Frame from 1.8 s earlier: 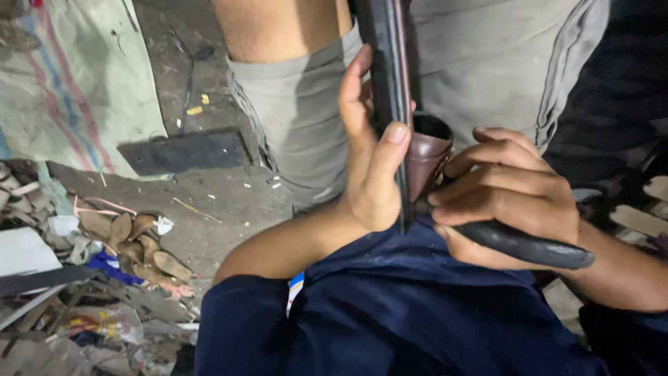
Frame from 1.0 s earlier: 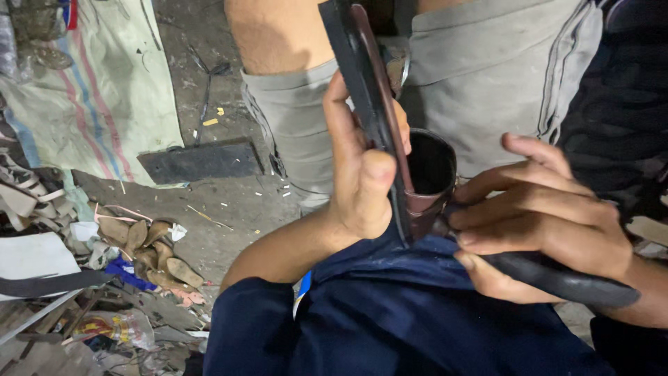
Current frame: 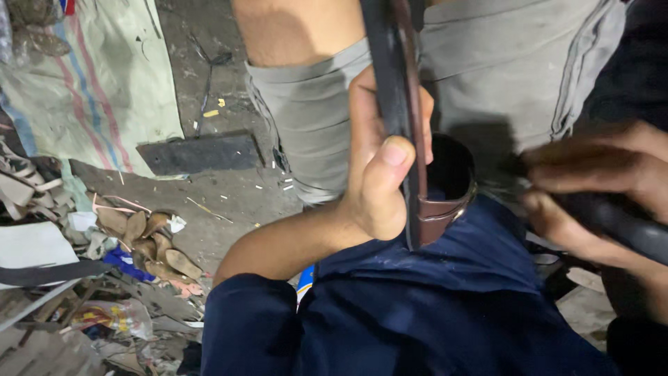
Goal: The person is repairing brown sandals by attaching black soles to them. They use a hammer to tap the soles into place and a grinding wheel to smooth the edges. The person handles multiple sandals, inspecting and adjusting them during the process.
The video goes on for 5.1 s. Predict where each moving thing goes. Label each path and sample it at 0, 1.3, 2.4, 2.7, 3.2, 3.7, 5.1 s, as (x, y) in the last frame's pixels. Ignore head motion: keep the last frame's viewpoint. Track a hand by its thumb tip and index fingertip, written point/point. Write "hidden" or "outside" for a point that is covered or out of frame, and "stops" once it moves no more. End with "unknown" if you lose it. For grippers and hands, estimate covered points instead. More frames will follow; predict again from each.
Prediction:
brown sandal with gold buckle and black sole: (415, 125) (442, 130) (484, 154) outside outside (482, 98) (392, 43)
black-handled hammer: (605, 217) (524, 166) stops
left hand: (397, 148)/(404, 83) (429, 103)/(445, 59) (431, 184)/(456, 128) (407, 106)/outside outside (419, 164)/outside (320, 89)/outside
right hand: (513, 196)/(536, 177) (466, 208)/(454, 196) (493, 155)/(524, 91) outside outside (516, 179)/(478, 60) (614, 126)/(580, 31)

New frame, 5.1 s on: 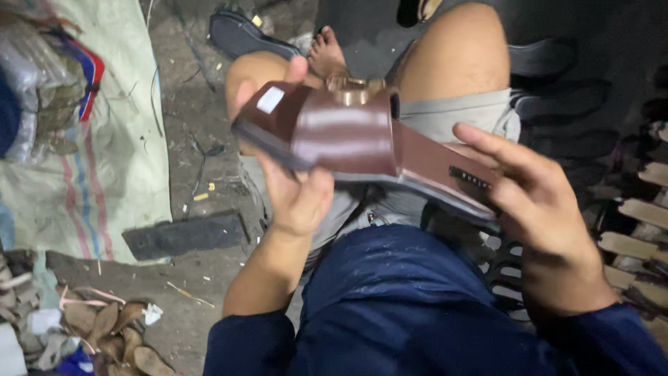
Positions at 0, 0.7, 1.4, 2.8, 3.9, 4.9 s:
brown sandal with gold buckle and black sole: (360, 144) (431, 113) (555, 53) hidden outside outside
left hand: (321, 173)/(256, 89) (390, 100)/(388, 81) (510, 11)/outside (574, 52)/(572, 36) outside outside
right hand: (494, 184)/(467, 134) (459, 125)/(490, 118) (556, 129)/(547, 114) unknown

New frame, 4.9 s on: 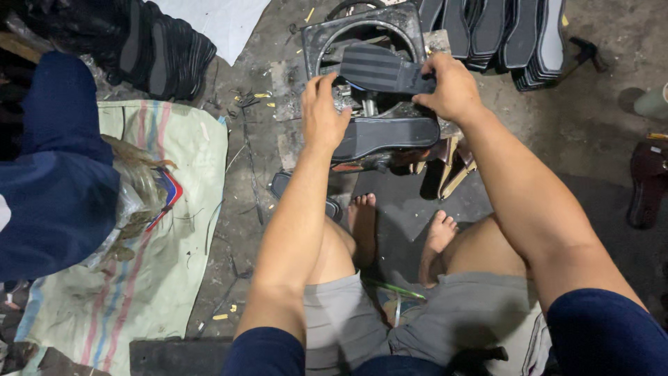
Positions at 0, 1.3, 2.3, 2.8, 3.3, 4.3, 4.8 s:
black rubber sole: (384, 71) (400, 131) (476, 239) (453, 270) stops
brown sandal upper with gold buckle: hidden hidden (274, 262) (319, 194) (384, 154) (333, 73) (386, 66)
left hand: (350, 110)/(335, 70) (379, 171)/(360, 130) (279, 273)/(276, 269) (316, 224)/(321, 219) (375, 188)/(381, 174) (394, 164)/(394, 154) (406, 171)/(397, 156)
right hand: (415, 100)/(428, 71) (437, 162)/(423, 111) (527, 256)/(529, 230) (473, 245)/(458, 207) (439, 191)/(430, 149) (344, 77)/(346, 57) (417, 77)/(415, 56)

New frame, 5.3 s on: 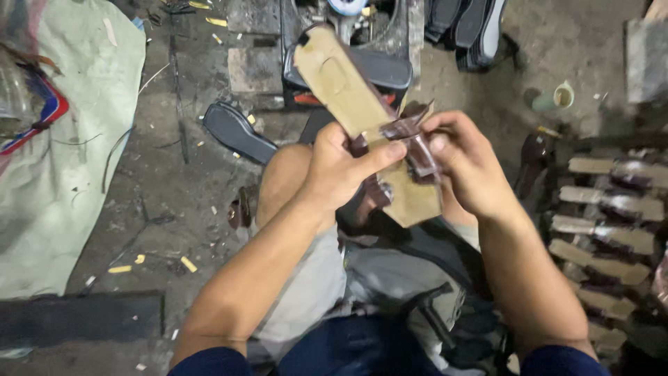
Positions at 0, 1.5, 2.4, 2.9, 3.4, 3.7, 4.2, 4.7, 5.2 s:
black rubber sole: (438, 249) (438, 249) (443, 244) (400, 257) (403, 262) (402, 263) (402, 259) (400, 274) (387, 254)
brown sandal upper with gold buckle: (371, 125) (461, 284) (462, 304) (428, 296) (419, 291) (419, 292) (421, 292) (418, 289) (402, 277)
left hand: (396, 151)/(392, 127) (484, 285)/(501, 238) (463, 218)/(464, 179) (398, 234)/(411, 200) (387, 249)/(409, 218) (386, 250)/(410, 219) (403, 269)/(404, 225) (390, 255)/(391, 228) (366, 218)/(350, 196)
right hand: (435, 145)/(426, 128) (459, 286)/(474, 268) (478, 302)/(486, 274) (443, 294)/(445, 264) (431, 288)/(436, 259) (430, 287)/(434, 258) (426, 291)/(427, 262) (423, 289)/(425, 261) (453, 315)/(436, 281)

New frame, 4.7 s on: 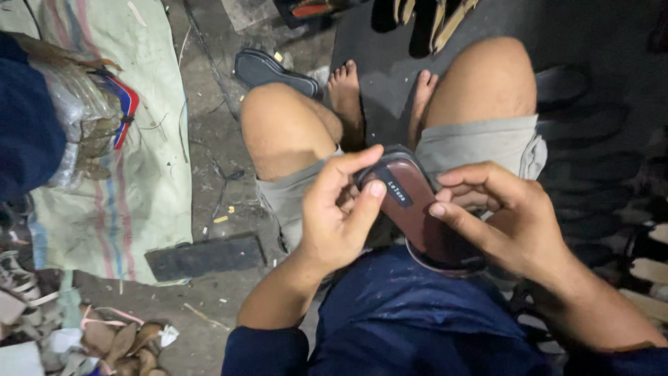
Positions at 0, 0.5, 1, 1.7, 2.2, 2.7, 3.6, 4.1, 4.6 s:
black rubber sole: (417, 198) (405, 177) (441, 158) (425, 175) (436, 145) (416, 161) (428, 163) (418, 142) (431, 142)
brown sandal upper with gold buckle: (426, 214) (413, 203) (473, 176) (459, 191) (467, 183) (436, 203) (431, 205) (419, 169) (430, 156)
left hand: (380, 184)/(378, 152) (348, 148)/(324, 128) (415, 246)/(406, 185) (443, 236)/(439, 226) (442, 224)/(442, 190) (392, 244)/(392, 137) (401, 187)/(407, 149) (363, 141)/(353, 111) (413, 144)/(408, 126)
right hand: (440, 212)/(441, 179) (496, 233)/(475, 197) (527, 117)/(528, 111) (485, 149)/(486, 141) (478, 160)/(500, 141) (470, 170)/(474, 157) (470, 177)/(497, 156) (475, 176)/(486, 127) (453, 153)/(490, 140)

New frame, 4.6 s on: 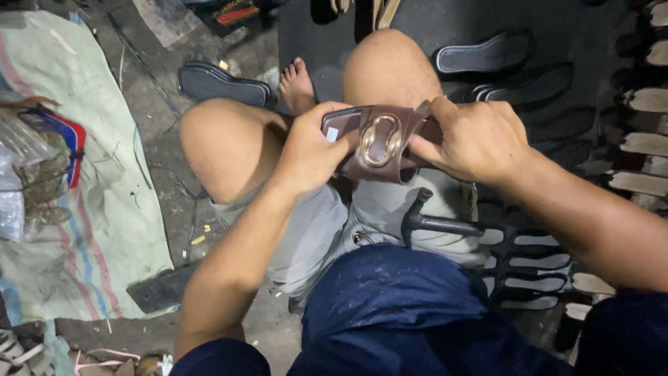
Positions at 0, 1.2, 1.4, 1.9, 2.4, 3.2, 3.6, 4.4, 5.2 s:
black-handled hammer: (438, 223) hidden hidden (446, 194) (408, 227) (425, 240) (446, 300) (397, 224) (380, 194)
black rubber sole: (381, 131) (375, 180) (362, 200) (313, 184) (313, 181) (301, 184) (305, 188) (306, 183) (307, 193)
brown sandal upper with gold buckle: (384, 144) (382, 194) (362, 235) (337, 187) (329, 188) (322, 194) (325, 197) (316, 183) (321, 195)
left hand: (364, 135)/(357, 116) (381, 203)/(386, 156) (377, 205)/(413, 157) (312, 162)/(269, 110) (318, 169)/(274, 121) (303, 176)/(255, 135) (271, 172)/(261, 132) (279, 169)/(271, 130) (268, 165)/(277, 132)
right hand: (406, 137)/(443, 117) (412, 173)/(401, 148) (425, 207)/(423, 146) (451, 213)/(439, 169) (363, 220)/(359, 208) (373, 278)/(360, 274) (401, 331)/(389, 328) (352, 216)/(350, 210) (326, 197)/(323, 186)

